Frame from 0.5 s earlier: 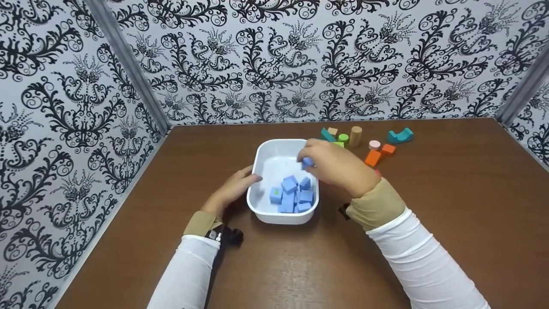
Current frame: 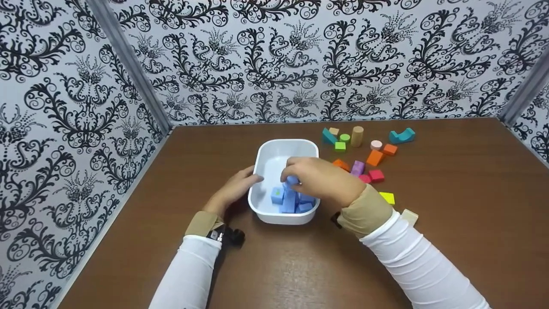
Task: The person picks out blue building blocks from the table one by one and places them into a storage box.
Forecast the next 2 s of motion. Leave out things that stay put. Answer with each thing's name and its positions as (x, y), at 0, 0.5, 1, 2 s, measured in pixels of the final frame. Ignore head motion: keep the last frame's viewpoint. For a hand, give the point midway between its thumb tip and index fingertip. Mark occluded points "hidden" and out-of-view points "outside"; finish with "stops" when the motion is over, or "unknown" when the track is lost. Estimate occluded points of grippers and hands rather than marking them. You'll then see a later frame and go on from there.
small blue building block: (293, 180) (291, 190) (292, 194) (299, 203)

